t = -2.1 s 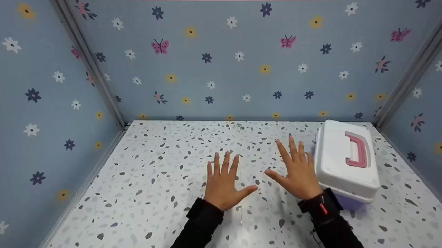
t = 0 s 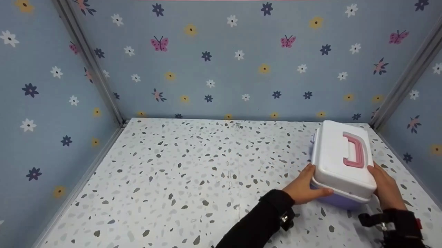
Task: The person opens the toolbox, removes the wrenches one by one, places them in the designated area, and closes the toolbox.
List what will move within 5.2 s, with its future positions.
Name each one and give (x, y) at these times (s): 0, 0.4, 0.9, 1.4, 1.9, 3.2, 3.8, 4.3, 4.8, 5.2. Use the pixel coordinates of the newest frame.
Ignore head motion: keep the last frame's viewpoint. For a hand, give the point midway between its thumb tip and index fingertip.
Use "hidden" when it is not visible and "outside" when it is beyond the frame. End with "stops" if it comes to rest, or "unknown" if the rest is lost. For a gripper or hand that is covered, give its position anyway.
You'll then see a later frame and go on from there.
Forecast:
white and purple toolbox: (343, 164) (334, 164) (315, 163) (298, 163) (280, 166) (256, 175) stops
left hand: (318, 172) (314, 172) (294, 170) (273, 167) (256, 171) (229, 181) (246, 176) (271, 188) stops

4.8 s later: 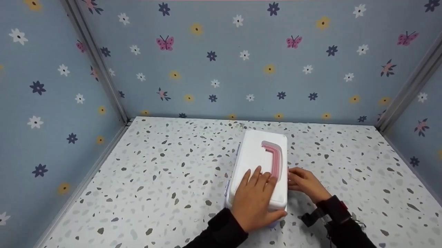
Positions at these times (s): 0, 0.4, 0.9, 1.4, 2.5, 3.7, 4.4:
left hand: (276, 191) (276, 191) (276, 191) (276, 191) (276, 191) (276, 191) (285, 198)
right hand: (279, 168) (280, 169) (281, 168) (282, 168) (290, 178) (275, 184) (283, 164)

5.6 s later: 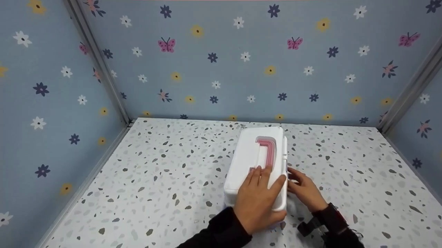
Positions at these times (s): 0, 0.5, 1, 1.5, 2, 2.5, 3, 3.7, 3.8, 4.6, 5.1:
white and purple toolbox: (258, 176) (255, 174) (255, 174) (245, 174) (237, 174) (234, 175) stops
left hand: (279, 189) (261, 171) (226, 156) (195, 153) (175, 163) (174, 168) (176, 171) (173, 178) (173, 179) (172, 178) (164, 156)

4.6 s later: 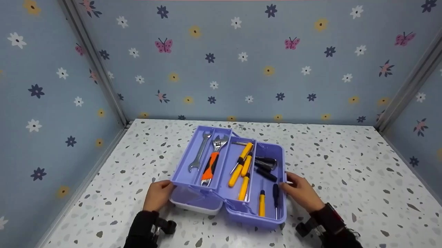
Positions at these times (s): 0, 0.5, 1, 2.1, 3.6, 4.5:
silver open-ended wrench: (200, 152) (200, 152) (200, 152) (203, 147) (204, 135) (262, 172)
left hand: (170, 180) (162, 157) (191, 134) (196, 150) (201, 134) (257, 171)

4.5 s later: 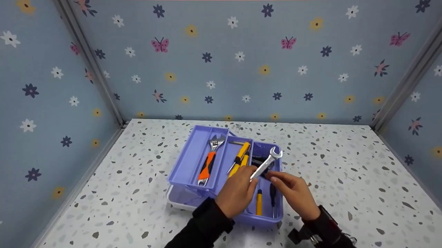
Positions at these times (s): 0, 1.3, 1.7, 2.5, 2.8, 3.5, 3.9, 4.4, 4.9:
silver open-ended wrench: (258, 172) (275, 179) (289, 171) (312, 158) (311, 163) (305, 175) (304, 175) (301, 177) (299, 178)
left hand: (253, 171) (257, 178) (225, 160) (175, 155) stops
right hand: (264, 172) (267, 177) (280, 169) (304, 154) (304, 157) (299, 172) (296, 172) (296, 177) (295, 180)

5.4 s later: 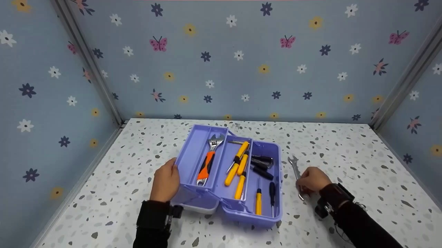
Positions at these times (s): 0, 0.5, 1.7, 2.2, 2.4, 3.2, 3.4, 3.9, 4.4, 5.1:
orange-handled adjustable wrench: (209, 159) (209, 159) (209, 159) (209, 159) (209, 159) (209, 159) (209, 159) (209, 158) (203, 152) (195, 146)
left hand: (172, 158) (173, 158) (173, 157) (179, 144) (194, 139) (206, 156) (205, 160) (205, 160) (203, 151) (199, 146)
right hand: (295, 180) (284, 155) (270, 170) stops

